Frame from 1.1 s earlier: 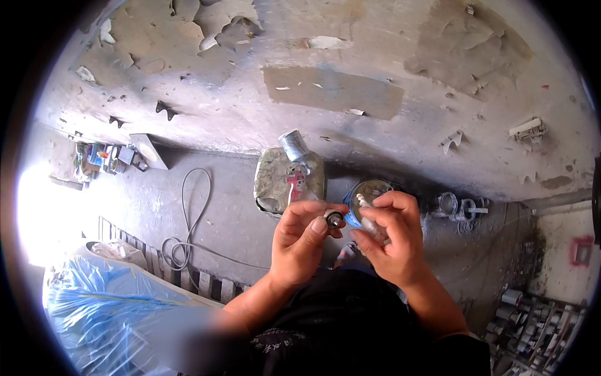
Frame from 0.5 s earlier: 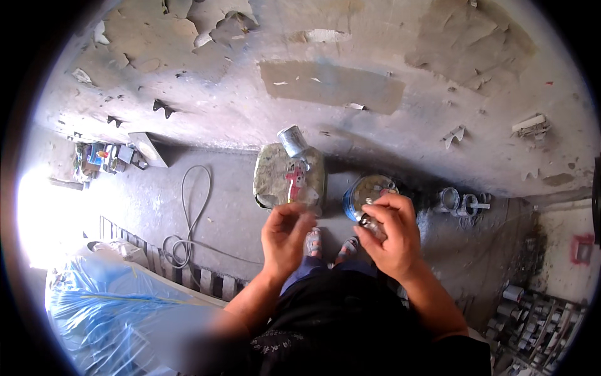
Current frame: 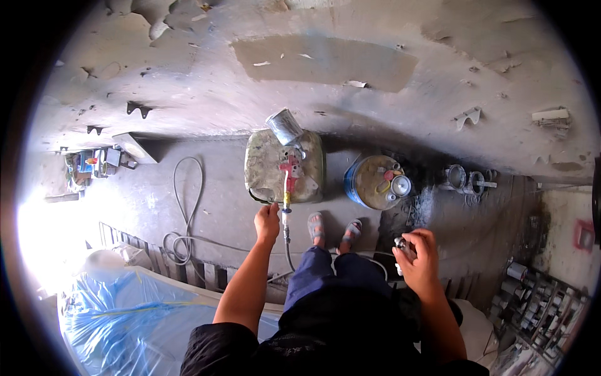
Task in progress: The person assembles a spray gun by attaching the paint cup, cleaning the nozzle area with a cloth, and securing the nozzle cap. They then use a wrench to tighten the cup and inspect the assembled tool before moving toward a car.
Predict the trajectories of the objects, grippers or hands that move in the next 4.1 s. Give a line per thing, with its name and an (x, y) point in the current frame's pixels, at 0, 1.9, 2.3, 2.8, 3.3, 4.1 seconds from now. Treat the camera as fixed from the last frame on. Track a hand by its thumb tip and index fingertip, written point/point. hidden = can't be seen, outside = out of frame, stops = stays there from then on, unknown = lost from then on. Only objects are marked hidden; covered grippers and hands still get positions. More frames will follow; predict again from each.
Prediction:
spray gun with metal paint cup: (290, 152) (213, 212) (213, 213) (221, 205) (226, 185) (228, 186)
small round metal nozzle: (401, 243) (302, 161) (310, 168) (304, 168) stops
small white cloth: (400, 265) (313, 181) (326, 188) (339, 206) (350, 249) (395, 305)
left hand: (275, 205)/(276, 211) (251, 233)/(252, 239) (252, 232)/(253, 237) (261, 232)/(259, 226) (268, 230)/(268, 228) (290, 256)/(289, 255)
right hand: (397, 251)/(406, 237) (304, 166)/(306, 157) (314, 173)/(314, 159) (326, 191)/(328, 187) (331, 229)/(334, 222) (379, 282)/(384, 275)

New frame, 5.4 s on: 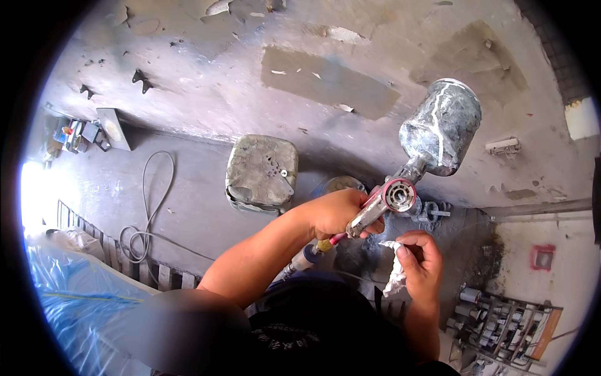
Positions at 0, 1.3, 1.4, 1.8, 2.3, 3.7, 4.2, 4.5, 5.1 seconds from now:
spray gun with metal paint cup: (411, 169) (390, 158) (388, 157) (371, 149) (365, 143) (341, 143) (338, 144) (338, 142) (325, 134)
small white cloth: (395, 271) (390, 268) (391, 267) (395, 260) (390, 232) (387, 215) (384, 214) (382, 213) (396, 227)
left hand: (381, 230)/(377, 230) (361, 218)/(356, 217) (360, 215)/(354, 216) (348, 197)/(340, 199) (338, 190)/(333, 193) (328, 191)/(322, 195) (325, 193)/(319, 197) (324, 192)/(319, 197) (312, 192)/(310, 198)
right hand: (400, 250)/(403, 242) (393, 245)/(398, 237) (393, 246)/(398, 237) (397, 234)/(404, 225) (385, 212)/(396, 204) (376, 208)/(387, 202) (375, 210)/(385, 204) (376, 207)/(385, 202) (394, 210)/(402, 196)

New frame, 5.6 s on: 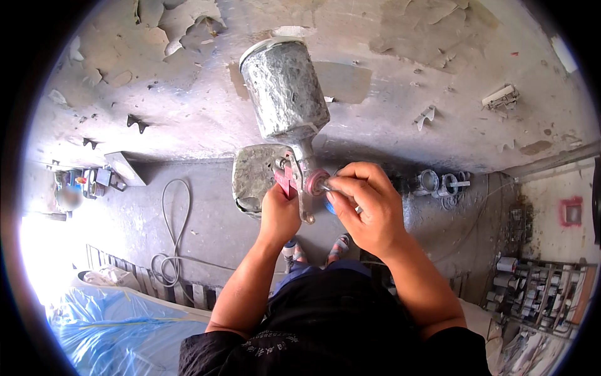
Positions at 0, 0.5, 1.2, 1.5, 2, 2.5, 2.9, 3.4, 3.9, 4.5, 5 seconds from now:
spray gun with metal paint cup: (295, 132) (290, 132) (284, 132) (279, 129) (279, 128) (282, 127) (290, 136) (312, 151) (287, 134) (268, 128) (275, 118)
small white cloth: (357, 207) (374, 185) (371, 175) (348, 205) (337, 195) (340, 187) (331, 175) (356, 200) (332, 176) (368, 229) (362, 222)
left hand: (297, 194)/(296, 198) (293, 192)/(294, 195) (288, 188)/(289, 193) (285, 188)/(286, 190) (286, 185)/(287, 189) (286, 179)/(282, 184) (286, 184)/(279, 184) (298, 194)/(290, 192) (290, 188)/(283, 192) (282, 184)/(281, 190) (295, 181)/(293, 187)
right hand: (336, 194)/(336, 182) (331, 203)/(326, 195) (329, 199)/(326, 195) (331, 196)/(334, 190) (325, 192)/(330, 183) (328, 184)/(329, 173) (331, 185)/(335, 180) (352, 208)/(353, 205) (337, 188)/(340, 180) (372, 194)/(359, 198) (363, 198)/(359, 192)

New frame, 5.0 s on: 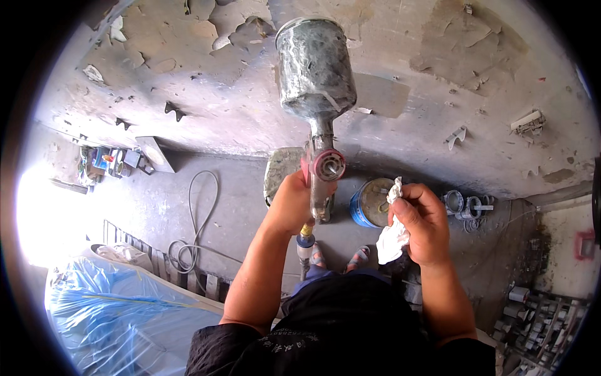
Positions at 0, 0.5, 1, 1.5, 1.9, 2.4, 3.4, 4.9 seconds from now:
spray gun with metal paint cup: (320, 122) (316, 118) (321, 125) (377, 158) (421, 220) (491, 249) (479, 249) (463, 253)
small white cloth: (393, 227) (392, 226) (390, 231) (398, 238) (429, 284) (479, 298) (465, 256) (456, 263)
left hand: (333, 184)/(330, 189) (334, 183)/(334, 179) (323, 186)/(322, 188) (359, 211)/(356, 211) (404, 266)/(406, 262) (473, 277)/(469, 273) (471, 258)/(470, 257) (458, 258)/(458, 256)
right hand: (397, 204)/(393, 199) (395, 201)/(393, 198) (389, 205)/(388, 185) (400, 212)/(402, 199) (439, 262)/(436, 248) (495, 280)/(492, 275) (471, 254)/(471, 251) (462, 256)/(462, 253)

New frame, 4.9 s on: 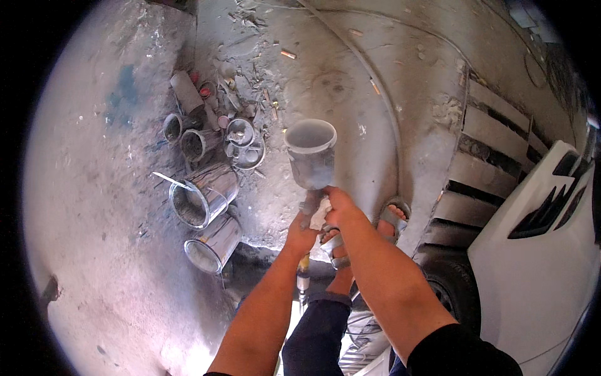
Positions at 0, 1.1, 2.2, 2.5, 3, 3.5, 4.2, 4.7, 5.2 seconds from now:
spray gun with metal paint cup: (311, 180) (216, 246) (153, 331) (152, 336) (157, 343) (160, 341) (174, 335) (192, 343) (168, 353)
small white cloth: (329, 235) (324, 279) outside outside outside outside outside outside outside
left hand: (317, 222)/(315, 211) (257, 289)/(269, 283) outside/(206, 352) outside/(201, 352) outside/(197, 350) outside/(200, 350) (214, 367)/(220, 366) (227, 367)/(232, 363) outside/(214, 372)
right hand: (319, 186)/(310, 188) (320, 229)/(302, 236) outside/(191, 360) outside outside outside outside outside/(196, 368) outside

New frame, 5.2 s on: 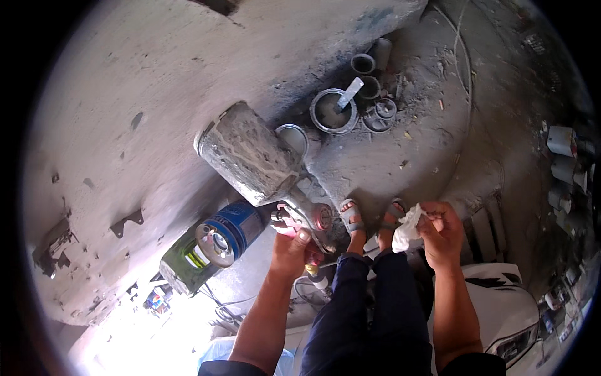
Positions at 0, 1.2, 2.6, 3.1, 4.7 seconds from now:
spray gun with metal paint cup: (277, 186) (242, 202) (235, 205) (229, 208) (324, 184)
small white cloth: (408, 228) (317, 233) (335, 222) (329, 227) hidden
left hand: (307, 231)/(314, 229) (266, 260)/(301, 209) (249, 255)/(289, 227) (247, 257)/(281, 225) (301, 214)/(341, 218)
right hand: (421, 218)/(423, 208) (324, 234)/(333, 214) (345, 224)/(348, 217) (339, 224)/(343, 219) (355, 203)/(357, 199)

